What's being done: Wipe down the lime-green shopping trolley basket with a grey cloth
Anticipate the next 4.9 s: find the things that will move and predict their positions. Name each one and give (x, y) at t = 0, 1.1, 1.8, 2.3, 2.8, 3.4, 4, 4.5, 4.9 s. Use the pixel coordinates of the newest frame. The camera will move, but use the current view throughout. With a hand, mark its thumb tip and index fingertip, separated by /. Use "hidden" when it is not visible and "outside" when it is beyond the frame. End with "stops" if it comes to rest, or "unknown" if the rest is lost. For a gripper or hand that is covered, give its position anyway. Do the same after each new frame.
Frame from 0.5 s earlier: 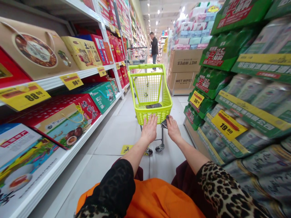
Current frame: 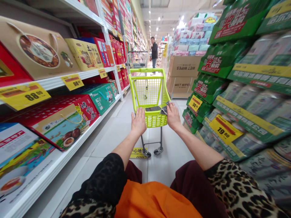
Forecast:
grey cloth: (165, 110) (167, 112) (162, 111) (173, 113) (168, 110) (163, 119) (163, 115) (165, 118) (165, 118)
left hand: (144, 123)/(145, 110) (162, 129)/(164, 114) (158, 119)/(161, 109) (156, 115)/(162, 106) (162, 115)/(167, 105) (155, 121)/(160, 110) (157, 133)/(157, 120) (159, 132)/(159, 118) (158, 129)/(159, 115)
right hand: (169, 112)/(166, 104) (170, 115)/(166, 110) (165, 115)/(162, 110) (178, 115)/(173, 111) (173, 113)/(168, 107) (168, 125)/(161, 121) (166, 119)/(159, 115) (167, 121)/(161, 117) (166, 122)/(161, 118)

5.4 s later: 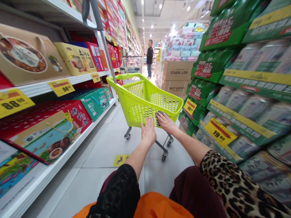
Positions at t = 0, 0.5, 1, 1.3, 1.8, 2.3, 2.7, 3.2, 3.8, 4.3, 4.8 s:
lime-green shopping trolley: (145, 102) (144, 103) (145, 101) (144, 102) (143, 101) (144, 100) (141, 102) (136, 105) (135, 108) stops
grey cloth: (159, 118) (157, 114) (156, 120) (154, 114) (156, 110) (171, 110) (161, 108) (160, 110) (120, 104) (109, 97) (136, 106)
right hand: (160, 122)/(155, 118) (159, 119)/(155, 114) (158, 124)/(153, 119) (154, 118)/(151, 114) (159, 114)/(154, 109) (174, 111)/(171, 106) (165, 108)/(162, 105) (163, 110)/(162, 110) (124, 104)/(121, 99) (112, 98)/(112, 94) (138, 107)/(136, 102)

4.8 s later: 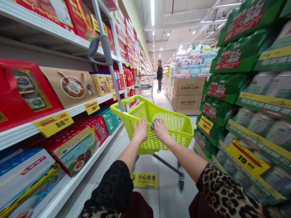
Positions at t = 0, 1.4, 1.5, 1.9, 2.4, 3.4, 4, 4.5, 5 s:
lime-green shopping trolley: (152, 127) (154, 126) (155, 126) (154, 126) (155, 127) (155, 126) (155, 125) (157, 123) (157, 120)
grey cloth: (153, 125) (176, 130) (178, 130) (140, 129) (133, 131) (147, 140) (151, 132) (154, 135) (159, 130)
left hand: (144, 132)/(146, 121) (162, 142)/(165, 130) (159, 144)/(160, 130) (137, 146)/(134, 133) (130, 149)/(128, 136) (140, 155)/(139, 142) (143, 153)/(142, 140) (147, 146)/(147, 133) (152, 138)/(153, 128)
right hand: (156, 127)/(153, 122) (181, 131)/(178, 129) (182, 131)/(178, 128) (143, 132)/(137, 127) (134, 137)/(130, 132) (148, 145)/(143, 141) (149, 139)/(145, 135) (155, 140)/(151, 136) (160, 137)/(157, 134)

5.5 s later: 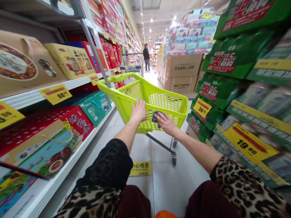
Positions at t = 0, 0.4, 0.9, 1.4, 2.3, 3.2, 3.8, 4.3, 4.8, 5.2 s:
lime-green shopping trolley: (145, 106) (145, 109) (144, 112) (145, 112) (146, 109) (145, 107) (144, 107) stops
grey cloth: (157, 117) (161, 128) (177, 130) (170, 132) (167, 124) (164, 127) (155, 118) (149, 120) (152, 124) (146, 112)
left hand: (144, 115)/(145, 101) (145, 121)/(146, 104) (163, 143)/(167, 128) (171, 143)/(170, 128) (154, 143)/(153, 128) unknown
right hand: (159, 123)/(155, 120) (164, 134)/(159, 130) (180, 137)/(174, 132) (173, 137)/(166, 131) (169, 130)/(162, 125) (164, 136)/(159, 132) (155, 126)/(149, 121) (152, 128)/(145, 125) (153, 133)/(148, 130) (145, 121)/(139, 116)

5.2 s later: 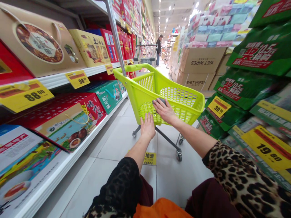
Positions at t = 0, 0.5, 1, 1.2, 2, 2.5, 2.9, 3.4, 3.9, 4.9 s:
grey cloth: (160, 103) (159, 117) (155, 108) (157, 117) (153, 113) (145, 95) (148, 115) (141, 97) (148, 110) (170, 105)
right hand: (158, 112)/(153, 107) (159, 124)/(154, 121) (154, 115)/(149, 111) (157, 123)/(153, 121) (152, 121)/(148, 119) (143, 104)/(137, 100) (148, 122)/(144, 120) (139, 106)/(135, 102) (150, 117)/(144, 115) (171, 114)/(163, 110)

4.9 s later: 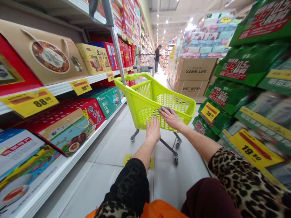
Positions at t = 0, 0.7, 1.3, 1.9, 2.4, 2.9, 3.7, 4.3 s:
lime-green shopping trolley: (156, 104) (156, 104) (156, 105) (156, 103) (156, 106) (160, 109) (162, 112) (162, 113)
grey cloth: (164, 110) (176, 116) (177, 118) (182, 115) (182, 115) (191, 116) (178, 115) (173, 117)
left hand: (157, 129)/(157, 118) (167, 132)/(168, 121) (168, 123)/(169, 113) (169, 120)/(171, 107) (167, 121)/(171, 108) (152, 113)/(156, 102) (155, 118)/(158, 106) (149, 116)/(152, 104)
right hand: (165, 119)/(158, 115) (178, 124)/(170, 120) (181, 125)/(175, 120) (184, 116)/(182, 109) (185, 115)/(181, 108) (193, 116)/(190, 110) (180, 119)/(177, 108) (176, 119)/(172, 110)

